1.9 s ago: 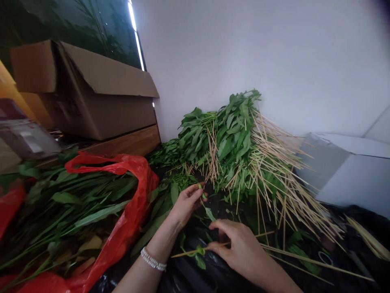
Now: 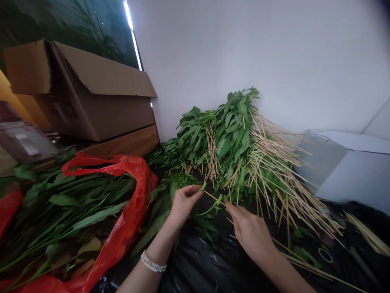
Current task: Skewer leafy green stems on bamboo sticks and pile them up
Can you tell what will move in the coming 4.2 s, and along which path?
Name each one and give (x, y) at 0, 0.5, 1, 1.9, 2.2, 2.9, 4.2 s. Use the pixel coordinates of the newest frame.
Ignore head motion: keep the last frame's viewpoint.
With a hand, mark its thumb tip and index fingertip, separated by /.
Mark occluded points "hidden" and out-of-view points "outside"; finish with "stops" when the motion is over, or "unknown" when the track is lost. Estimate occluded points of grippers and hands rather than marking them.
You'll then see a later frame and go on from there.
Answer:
bamboo skewer: (227, 207) (227, 208) (225, 209) (224, 210) (225, 211) (233, 240) (225, 209)
curved green stem: (211, 209) (210, 208) (208, 212) (211, 210) (211, 209) (198, 243) (212, 210)
small leafy green sprig: (200, 193) (202, 192) (198, 200) (208, 207) (207, 208) (195, 245) (204, 219)
left hand: (207, 192)/(204, 187) (205, 189)/(205, 186) (202, 192)/(204, 190) (213, 198)/(213, 202) (204, 189)/(209, 195) (199, 196)/(199, 196) (203, 199)/(205, 194)
right hand: (238, 216)/(224, 202) (236, 218)/(223, 204) (234, 220)/(221, 206) (234, 220)/(221, 206) (230, 217)/(223, 213) (215, 242)/(219, 250) (232, 218)/(223, 207)

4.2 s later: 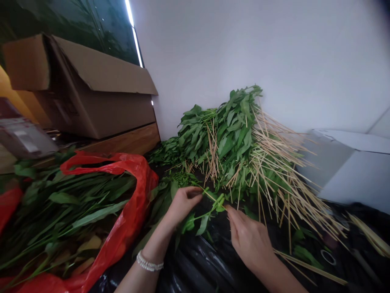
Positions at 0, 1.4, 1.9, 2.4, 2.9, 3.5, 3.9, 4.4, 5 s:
bamboo skewer: (227, 209) (228, 210) (228, 210) (227, 210) (228, 210) (226, 212) (226, 212) (220, 226) (221, 222)
curved green stem: (213, 209) (214, 209) (215, 209) (215, 208) (216, 208) (215, 209) (215, 209) (208, 225) (209, 221)
green stem with broad leaf: (194, 203) (196, 204) (196, 203) (196, 203) (199, 203) (199, 214) (202, 220) (192, 239) (193, 235)
left hand: (204, 198)/(206, 193) (208, 193)/(207, 190) (208, 193)/(208, 190) (206, 194)/(208, 191) (209, 194)/(210, 191) (209, 191)/(210, 197) (215, 197)/(215, 204) (203, 199)/(207, 189) (202, 198)/(205, 197)
right hand: (233, 217)/(225, 207) (236, 219)/(226, 207) (236, 218)/(226, 206) (237, 221)/(226, 207) (237, 221)/(225, 208) (235, 223)/(223, 208) (234, 222)/(223, 208) (226, 231)/(222, 237) (226, 226)/(224, 233)

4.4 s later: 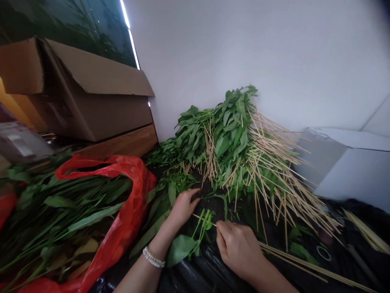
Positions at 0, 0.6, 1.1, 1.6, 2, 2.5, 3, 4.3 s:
bamboo skewer: (217, 226) (218, 222) (219, 220) (222, 212) (223, 208) (224, 207) (224, 208) (223, 212)
curved green stem: (205, 225) (206, 221) (208, 219) (212, 211) (213, 207) (214, 207) (214, 207) hidden
green stem with broad leaf: (190, 240) (191, 236) (190, 233) (194, 220) (196, 217) (196, 216) (196, 216) (196, 223)
thin leafy green stem: (214, 196) (212, 198) (208, 188) (197, 197) (201, 198) (199, 196) (200, 197) (205, 208)
left hand: (201, 199)/(205, 190) (199, 199)/(202, 198) (195, 185)/(193, 186) (196, 186)/(194, 183) (202, 193)/(204, 191) (201, 192)/(201, 189) (203, 194)/(202, 191) (210, 202)/(207, 202)
right hand: (223, 231)/(220, 237) (223, 226)/(221, 233) (224, 223)/(220, 228) (228, 217)/(221, 209) (230, 217)/(222, 207) (231, 216)/(222, 206) (230, 216)/(222, 207) (232, 222)/(221, 209)

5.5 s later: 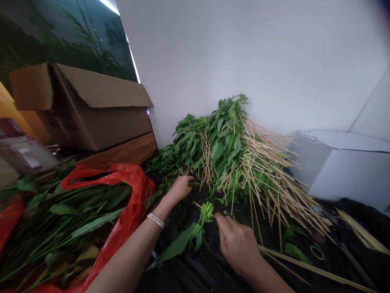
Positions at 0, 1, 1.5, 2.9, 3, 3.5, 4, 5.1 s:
bamboo skewer: (216, 217) (204, 245) (209, 228) (220, 212) (220, 210) (220, 211) (219, 211) (219, 214)
green stem with broad leaf: (187, 234) (178, 259) (179, 247) (188, 235) stops
leafy green stem: hidden (220, 207) (194, 205) (193, 212) stops
left hand: (188, 187)/(197, 181) (220, 211)/(225, 208) (202, 198)/(204, 194) (205, 205)/(207, 196) (203, 202)/(205, 194) (203, 203)/(205, 201) (198, 195)/(202, 198) (202, 199)/(205, 204)
right hand: (223, 226)/(215, 215) (211, 256)/(198, 239) (218, 234)/(207, 222) (227, 220)/(219, 211) (228, 218)/(221, 209) (227, 220)/(219, 210) (227, 219)/(218, 210) (228, 222)/(218, 212)

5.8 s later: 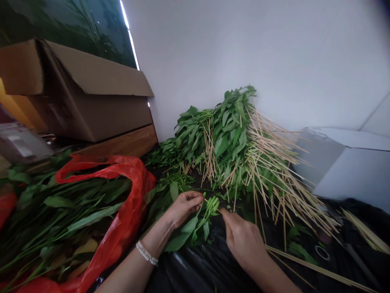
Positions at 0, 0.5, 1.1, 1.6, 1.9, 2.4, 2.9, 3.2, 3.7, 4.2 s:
leafy green stem: (197, 213) (193, 221) (194, 222) hidden hidden hidden hidden hidden hidden hidden
leafy green stem: hidden (196, 195) (203, 198) (199, 195) (197, 198) (197, 200) (196, 201) (196, 201) (197, 203) (201, 208)
left hand: (204, 198)/(202, 197) (197, 187)/(201, 193) (205, 203)/(206, 201) (201, 192)/(205, 193) (201, 193)/(202, 191) (201, 192)/(203, 193) (201, 192)/(202, 194) (202, 194)/(202, 194) (204, 197)/(204, 199) (207, 202)/(205, 203)
right hand: (230, 221)/(220, 210) (224, 225)/(216, 221) (223, 223)/(217, 220) (228, 219)/(222, 216) stops

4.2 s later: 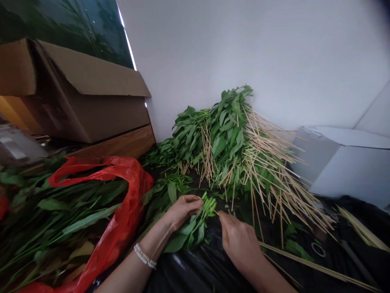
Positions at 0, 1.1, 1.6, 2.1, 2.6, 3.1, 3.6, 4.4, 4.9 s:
bamboo skewer: (218, 214) (213, 226) (212, 225) (214, 223) (222, 210) stops
leafy green stem: (199, 208) (189, 216) (188, 216) (190, 216) hidden hidden hidden hidden hidden
short green stem: hidden hidden (208, 195) (210, 191) (199, 194) (197, 195) stops
left hand: (204, 202)/(203, 203) (216, 197)/(213, 194) (209, 198)/(210, 193) (213, 194)/(213, 192) (200, 194)/(201, 189) (198, 192)/(198, 190) (201, 194)/(202, 194) stops
right hand: (227, 222)/(218, 213) (217, 232)/(213, 236) (218, 231)/(213, 236) (219, 229)/(214, 231) (227, 216)/(222, 215) stops

